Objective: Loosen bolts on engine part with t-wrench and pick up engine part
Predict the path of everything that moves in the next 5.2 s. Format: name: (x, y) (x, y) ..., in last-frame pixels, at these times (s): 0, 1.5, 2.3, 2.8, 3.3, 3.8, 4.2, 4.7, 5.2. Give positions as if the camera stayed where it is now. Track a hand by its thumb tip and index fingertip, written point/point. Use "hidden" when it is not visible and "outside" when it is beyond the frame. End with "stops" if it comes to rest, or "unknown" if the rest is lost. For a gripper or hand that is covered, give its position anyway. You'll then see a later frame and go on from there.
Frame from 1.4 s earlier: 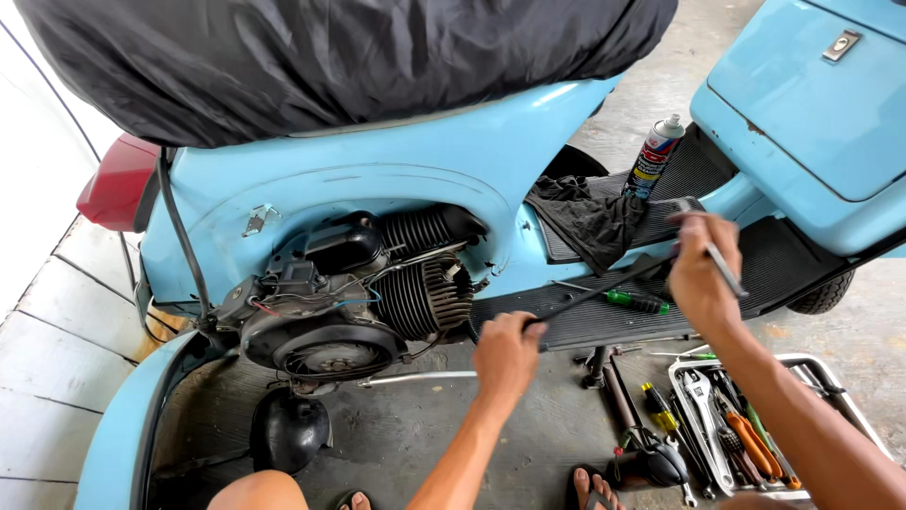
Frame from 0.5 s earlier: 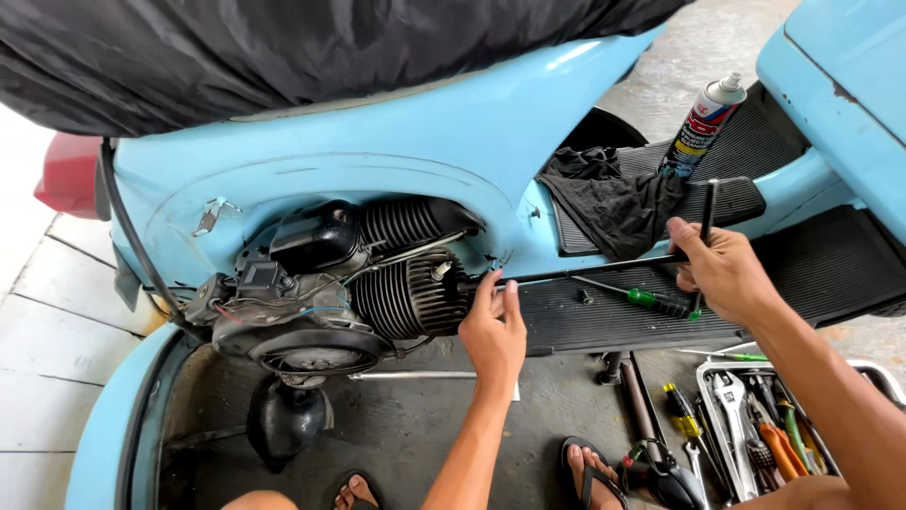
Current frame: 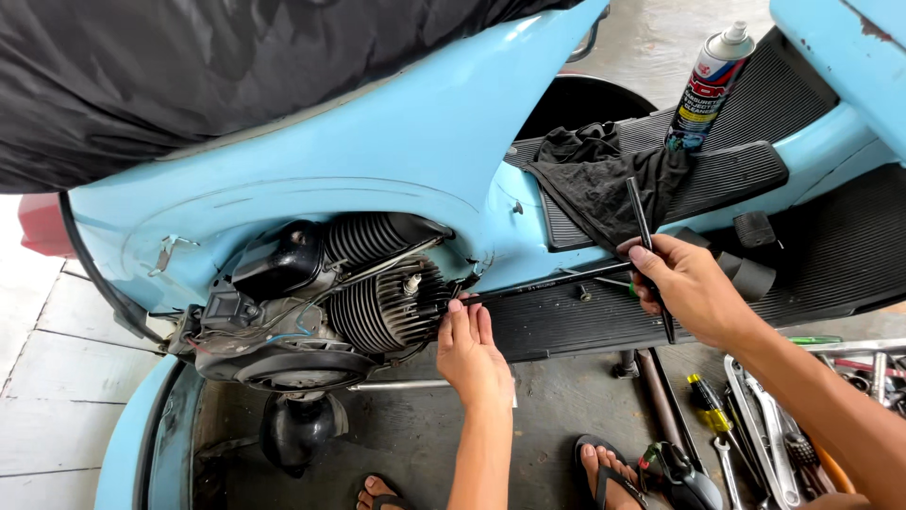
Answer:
black T-handle socket wrench: (559, 280) (552, 282) (545, 277) (541, 279) (538, 266) (524, 263) (535, 271) (540, 268) (539, 278)
left hand: (451, 301)/(454, 306) (619, 176)/(623, 190) (605, 170)/(616, 188) (607, 163)/(620, 178) (636, 184)/(653, 217) (659, 244)/(650, 249) (662, 267)/(652, 263) (646, 322)/(651, 326) (655, 181)/(644, 163)
right hand: (636, 248)/(620, 253) (633, 280)/(643, 309) (637, 280)/(633, 302) (632, 261)/(638, 291) (602, 240)/(609, 251) (579, 253)/(581, 252) (614, 249)/(605, 240) (613, 239)/(600, 212) (632, 257)/(629, 245)

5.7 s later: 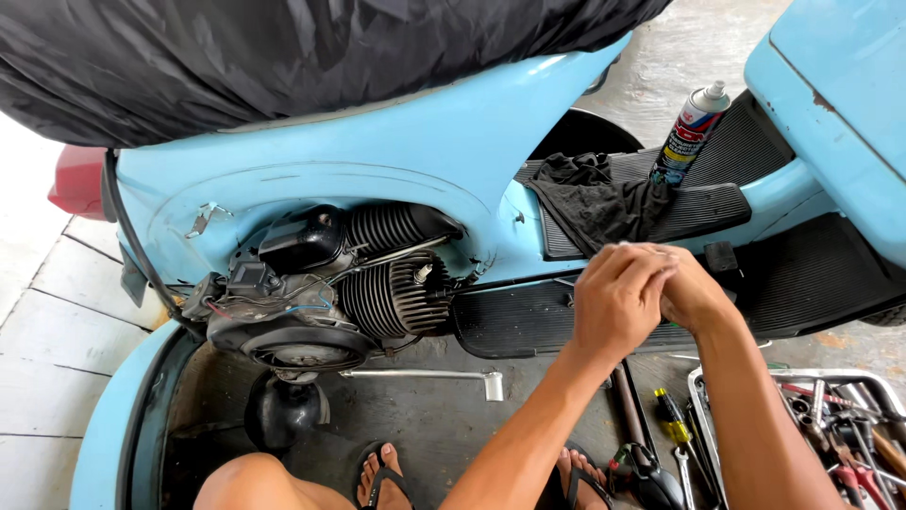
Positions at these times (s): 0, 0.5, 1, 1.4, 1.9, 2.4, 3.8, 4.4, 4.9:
black T-handle socket wrench: (552, 275) (557, 265) (552, 272) (553, 269) (546, 271) (544, 271) (570, 245) (565, 244) (573, 246)
left hand: (678, 265)/(678, 260) (534, 293)/(536, 276) (525, 272)/(529, 281) (524, 267)/(530, 276) (521, 270)/(527, 274) (515, 274)/(521, 280) (547, 247)/(544, 250) (544, 247)/(543, 247) (567, 218)/(563, 207)
right hand: (636, 233)/(619, 246) (616, 257)/(613, 220) (611, 265)/(620, 240) (628, 243)/(629, 249) (643, 273)/(620, 252) (626, 247)/(617, 254) (623, 223)/(605, 219) (616, 226)/(604, 216) (610, 231)/(605, 247)

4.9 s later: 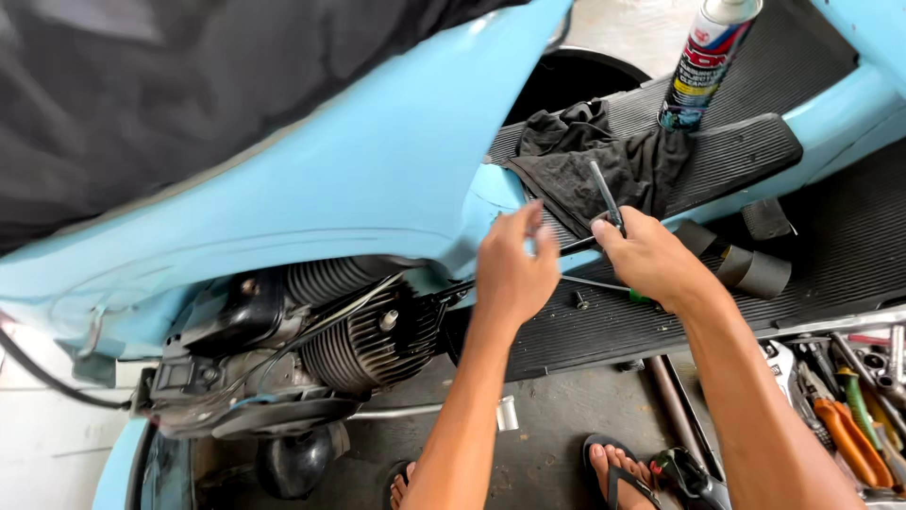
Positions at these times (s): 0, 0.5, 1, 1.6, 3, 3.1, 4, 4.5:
black T-handle socket wrench: (563, 249) (533, 260) (533, 260) (511, 270) (536, 267) (534, 270) (532, 262) (547, 261)
left hand: (545, 226)/(541, 206) (600, 157)/(603, 183) (588, 150)/(589, 164) (626, 193)/(615, 194) (508, 280)/(519, 286) (506, 274)/(514, 280) (508, 276)/(511, 278) (528, 267)/(540, 252)
right hand: (608, 224)/(605, 243) (604, 253)/(616, 248) (605, 237)/(616, 246) (583, 248)/(600, 230) (592, 242)/(584, 248) (591, 242)/(579, 248) (575, 239)/(571, 240) (610, 239)/(604, 239)

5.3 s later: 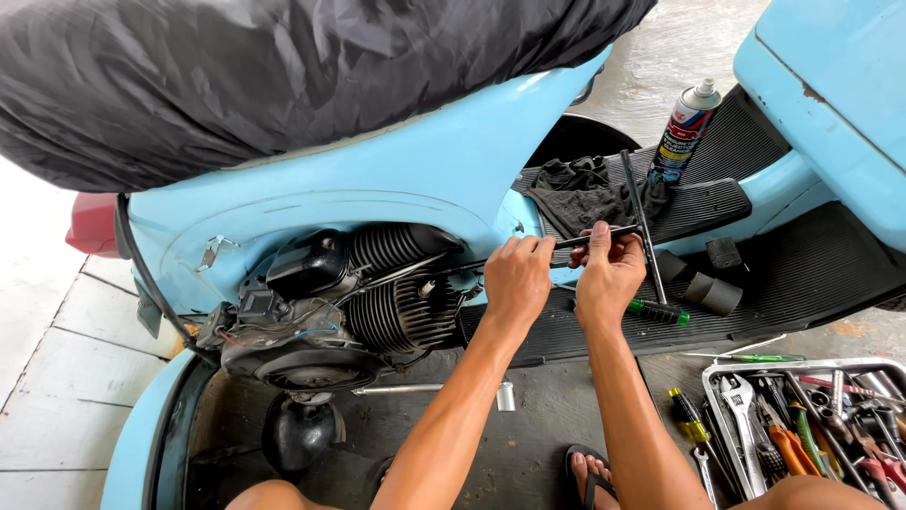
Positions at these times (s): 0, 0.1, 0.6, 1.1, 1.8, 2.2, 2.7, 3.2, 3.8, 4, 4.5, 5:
black T-handle socket wrench: (561, 245) (560, 242) (559, 247) (542, 248) (550, 244) (550, 244) (538, 247) (529, 253) (555, 244) stops
left hand: (542, 255)/(550, 240) (541, 255)/(549, 239) (542, 255)/(547, 247) (640, 142)/(613, 160) (605, 145)/(619, 162) (601, 145)/(627, 165) (659, 190)/(654, 191) (640, 213)/(637, 198) (539, 257)/(540, 254) (534, 255)/(537, 260) (533, 255)/(536, 254) (534, 252)/(537, 245)
right hand: (603, 226)/(599, 234) (599, 224)/(599, 230) (673, 214)/(631, 225) (616, 233)/(623, 231) (626, 227)/(623, 251) (627, 232)/(630, 253) (601, 229)/(618, 240) (599, 227)/(608, 212) (632, 214)/(614, 217) (631, 213)/(615, 212) (653, 232)/(614, 217) (629, 228)/(606, 224)

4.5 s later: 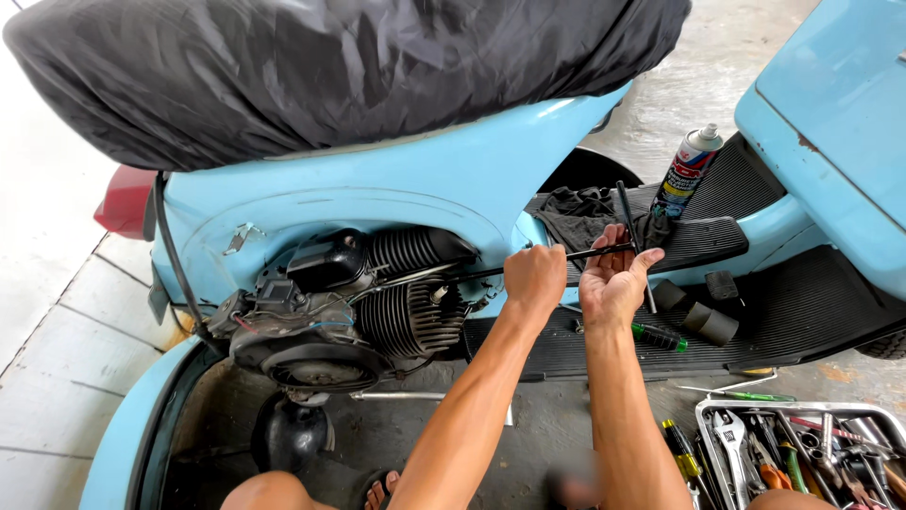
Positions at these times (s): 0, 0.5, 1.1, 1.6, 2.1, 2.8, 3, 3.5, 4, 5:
left hand: (548, 265)/(551, 265) (550, 263)/(552, 257) (552, 262)/(553, 258) (548, 259)/(548, 257) (543, 264)/(546, 266) (549, 261)/(550, 253) (551, 262)/(551, 254) (542, 265)/(543, 262) (535, 264)/(537, 267) (531, 265)/(531, 267)
right hand: (663, 251)/(627, 236) (640, 248)/(617, 243) (654, 240)/(642, 225) (661, 252)/(629, 236) (634, 251)/(622, 250) (650, 249)/(624, 232) (621, 233)/(615, 242) (624, 241)/(607, 237) (619, 236)/(609, 247) (638, 239)/(612, 246)

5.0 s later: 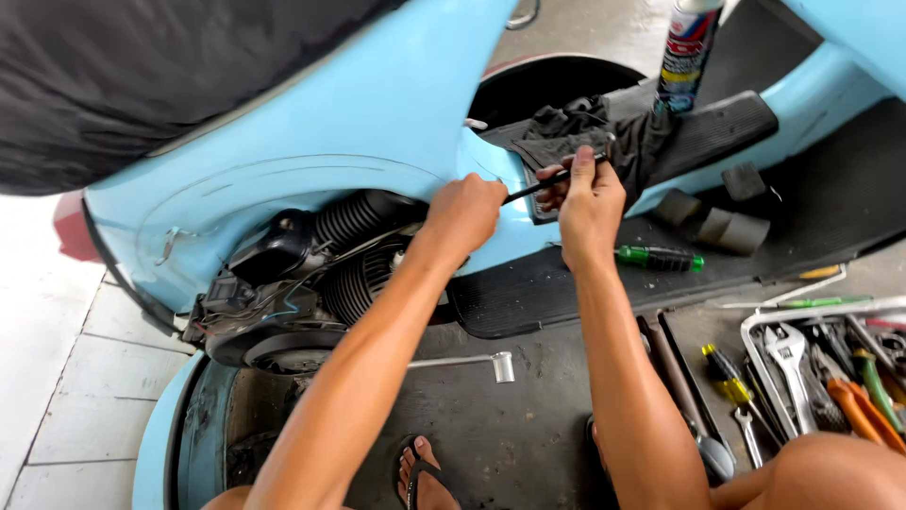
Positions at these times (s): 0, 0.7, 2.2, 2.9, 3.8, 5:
black T-handle socket wrench: (520, 194) (544, 190) (550, 254) (583, 242) (551, 249) (541, 255)
left hand: (486, 209)/(488, 211) (516, 210)/(514, 201) (506, 276)/(509, 267) (637, 185)/(626, 212) (615, 152)/(608, 159) (661, 251)/(652, 251)
right hand: (588, 150)/(562, 166) (613, 147)/(601, 160) (624, 216)/(600, 228) (608, 238)/(628, 258) (619, 242)/(606, 225) (612, 219)/(605, 202)

